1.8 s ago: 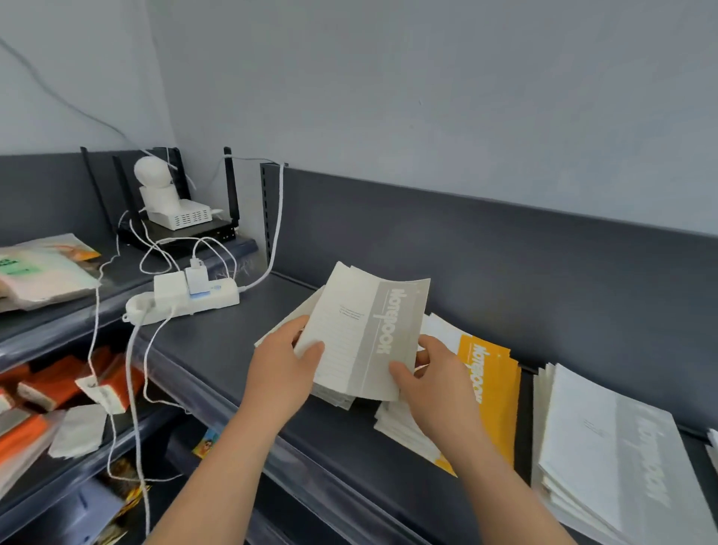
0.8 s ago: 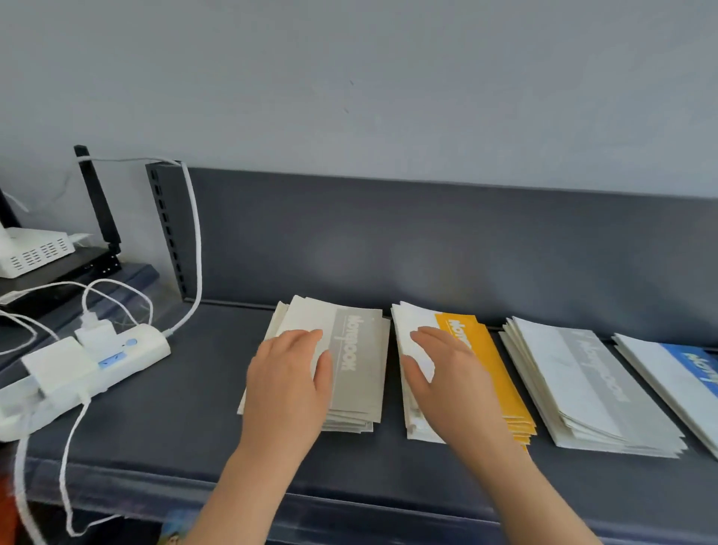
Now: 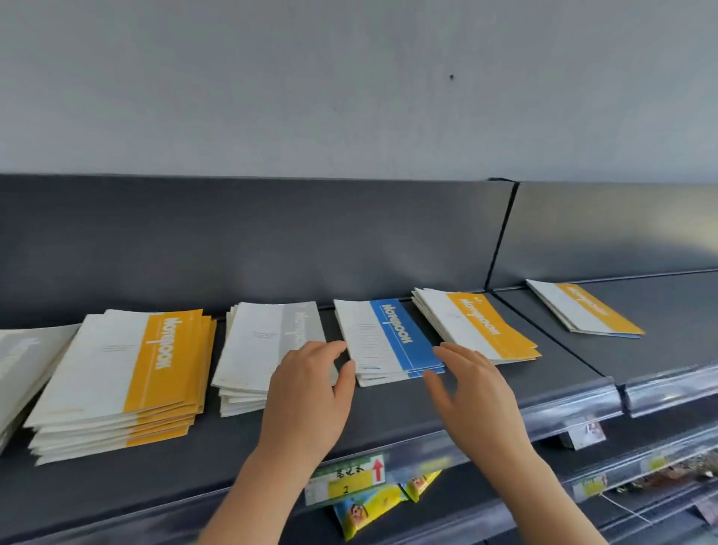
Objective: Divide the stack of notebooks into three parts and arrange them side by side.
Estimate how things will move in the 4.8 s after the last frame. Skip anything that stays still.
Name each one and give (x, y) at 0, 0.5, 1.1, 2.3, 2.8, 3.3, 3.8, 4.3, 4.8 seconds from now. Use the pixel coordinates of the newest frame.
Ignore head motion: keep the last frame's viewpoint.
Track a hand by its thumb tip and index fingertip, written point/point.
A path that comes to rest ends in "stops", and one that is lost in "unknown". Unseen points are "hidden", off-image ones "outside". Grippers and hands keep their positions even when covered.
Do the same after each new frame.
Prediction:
pair of yellow-striped notebooks: (583, 308) (583, 308) (583, 308) (570, 305) (569, 291) (495, 308) (351, 350) (208, 340) (143, 349)
left hand: (350, 353)/(346, 329) (488, 329)/(477, 311) (562, 307)/(551, 298) (560, 315)/(544, 302) (563, 300)/(558, 284) (479, 332)/(481, 303) (311, 388)/(317, 353) (155, 374)/(164, 348) (85, 377)/(91, 357)
right hand: (426, 369)/(431, 343) (549, 350)/(549, 333) (623, 324)/(618, 321) (627, 324)/(608, 323) (612, 306)/(607, 288) (528, 317)/(519, 291) (385, 361)/(392, 321) (250, 350)/(247, 320) (187, 361)/(196, 357)

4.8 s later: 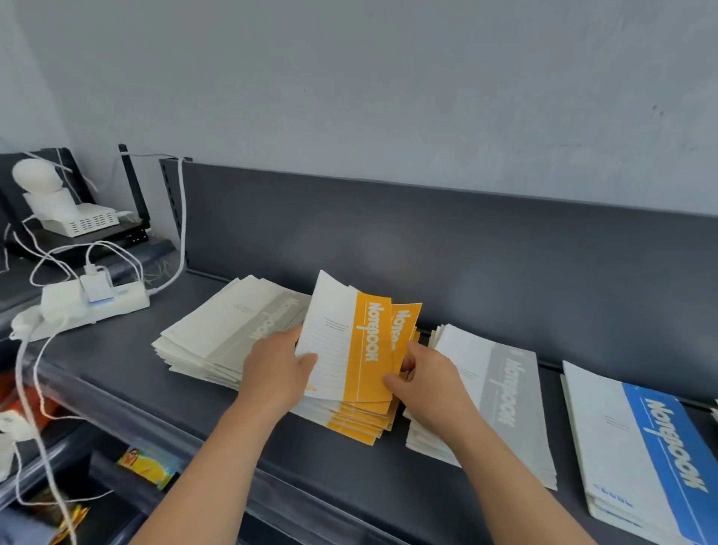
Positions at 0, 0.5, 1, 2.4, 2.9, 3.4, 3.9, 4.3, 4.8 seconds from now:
pair of blue-striped notebooks: outside outside outside outside outside outside outside (669, 448) (674, 463)
left hand: (312, 348)/(319, 332) (339, 336)/(340, 315) (596, 434)/(587, 395) outside outside outside (706, 451)/(698, 415) (617, 443)/(610, 419) (635, 425)/(607, 388)
right hand: (384, 369)/(392, 369) (415, 375)/(426, 347) (707, 502)/(716, 453) outside outside outside outside outside outside

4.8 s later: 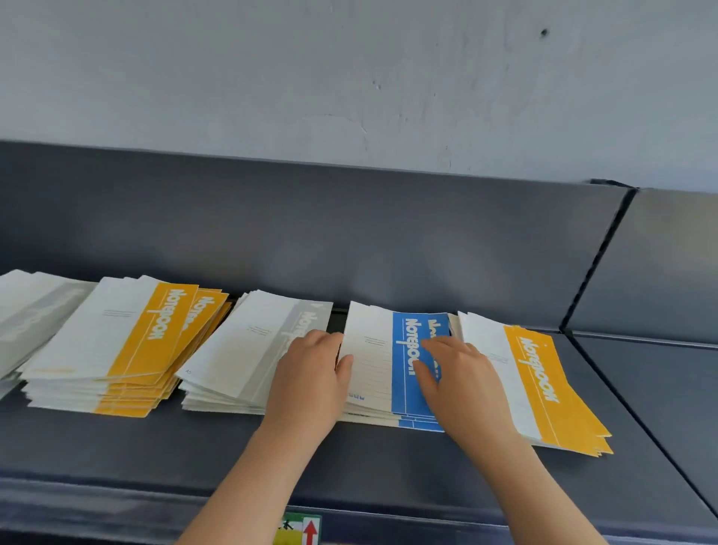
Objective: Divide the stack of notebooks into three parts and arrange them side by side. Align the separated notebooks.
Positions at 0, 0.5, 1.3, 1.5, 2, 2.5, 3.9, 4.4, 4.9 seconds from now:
thick stack of gray-striped notebooks: (34, 320) (34, 320) (34, 320) outside (4, 334) (25, 333) outside outside outside
left hand: (353, 341)/(344, 318) (146, 362)/(155, 346) outside outside outside outside outside outside outside
right hand: (414, 350)/(418, 330) (239, 349)/(253, 314) outside/(22, 320) outside/(23, 324) (11, 331)/(33, 344) (8, 330)/(42, 329) outside outside outside

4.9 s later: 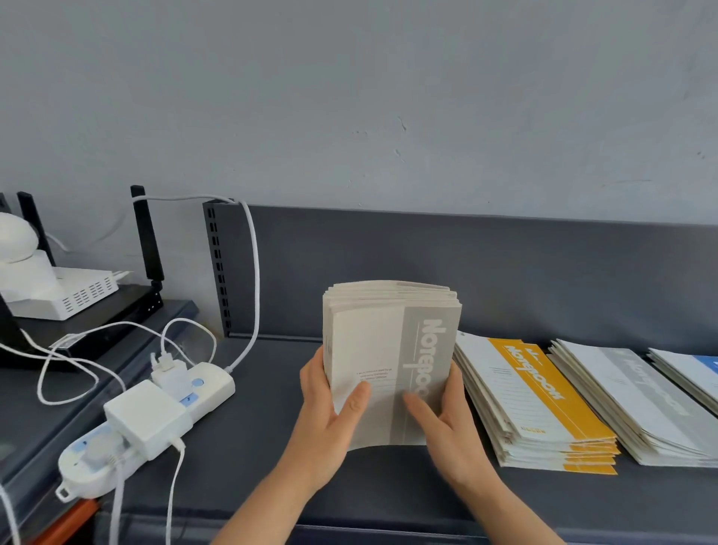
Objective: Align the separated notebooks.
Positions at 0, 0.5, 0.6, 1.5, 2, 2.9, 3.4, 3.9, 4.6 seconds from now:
thick stack of gray-striped notebooks: (388, 365) (383, 374) (383, 370) (382, 360) (375, 357) (371, 356) (363, 389) (362, 398) (353, 397)
left hand: (373, 384)/(344, 335) (370, 383)/(343, 327) (364, 373)/(349, 328) (362, 384)/(345, 340) (360, 374)/(340, 337) (353, 374)/(333, 339) (351, 377)/(340, 391) (343, 359)/(307, 376) (504, 374)/(468, 376)
right hand: (402, 393)/(423, 347) (408, 397)/(411, 347) (409, 393)/(411, 343) (416, 392)/(419, 339) (395, 402)/(399, 349) (393, 393)/(401, 347) (392, 406)/(384, 405) (397, 397)/(409, 393) (552, 390)/(557, 386)

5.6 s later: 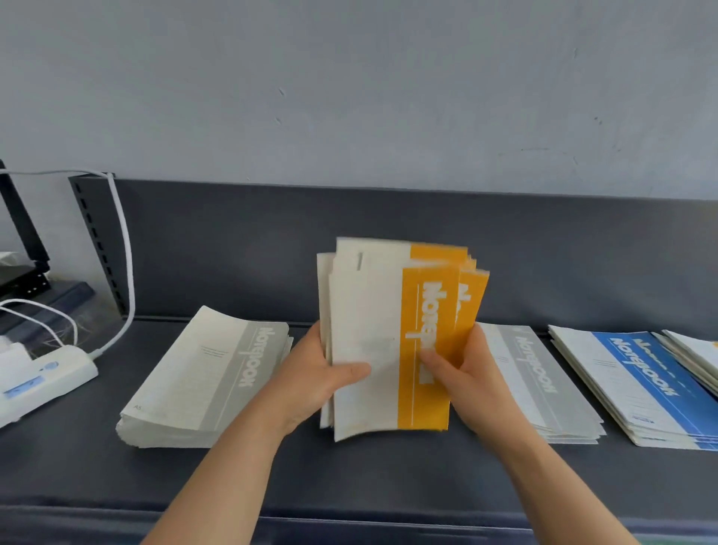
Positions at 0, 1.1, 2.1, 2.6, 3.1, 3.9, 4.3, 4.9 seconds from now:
stack of yellow-striped notebooks: (398, 339) (400, 352) (378, 367) (376, 379) (378, 382) (355, 379) stops
thinner stack of gray-striped notebooks: (538, 380) (538, 380) (538, 380) (538, 380) (538, 380) (499, 378) (533, 341) (543, 356)
left hand: (375, 363)/(366, 318) (387, 347)/(354, 296) (351, 363)/(344, 370) (347, 368)/(336, 384) (371, 324)/(349, 308) (498, 354)/(472, 357) (517, 350)/(509, 326) (543, 255)/(531, 276)
right hand: (422, 345)/(437, 317) (425, 342)/(429, 309) (398, 371)/(403, 372) (393, 376)/(407, 382) (440, 359)/(444, 329) (545, 388)/(552, 378) (586, 342)/(595, 317) (611, 255)/(589, 281)

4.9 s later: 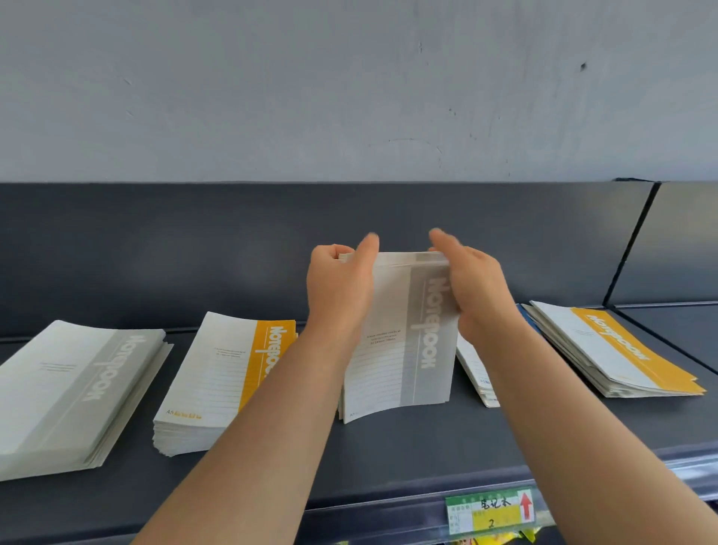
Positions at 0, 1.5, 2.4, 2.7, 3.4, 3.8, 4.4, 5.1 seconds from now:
thinner stack of gray-striped notebooks: (398, 335) (399, 323) (377, 363) (399, 365) stops
stack of blue-striped notebooks: (480, 365) (480, 365) (480, 365) (480, 365) (500, 346) (521, 291) (545, 324) (525, 320)
left hand: (372, 237)/(365, 258) (357, 359)/(355, 335) (352, 358)/(335, 358) (393, 328)/(363, 302) (493, 338)/(487, 346) (506, 326)/(509, 297) (544, 238)/(524, 277) (496, 316)/(494, 303)
right hand: (434, 233)/(425, 259) (428, 363)/(432, 345) (424, 368)/(427, 372) (456, 343)/(465, 333) (530, 365)/(526, 345) (558, 309)/(575, 273) (589, 237)/(581, 265) (562, 317)/(566, 296)

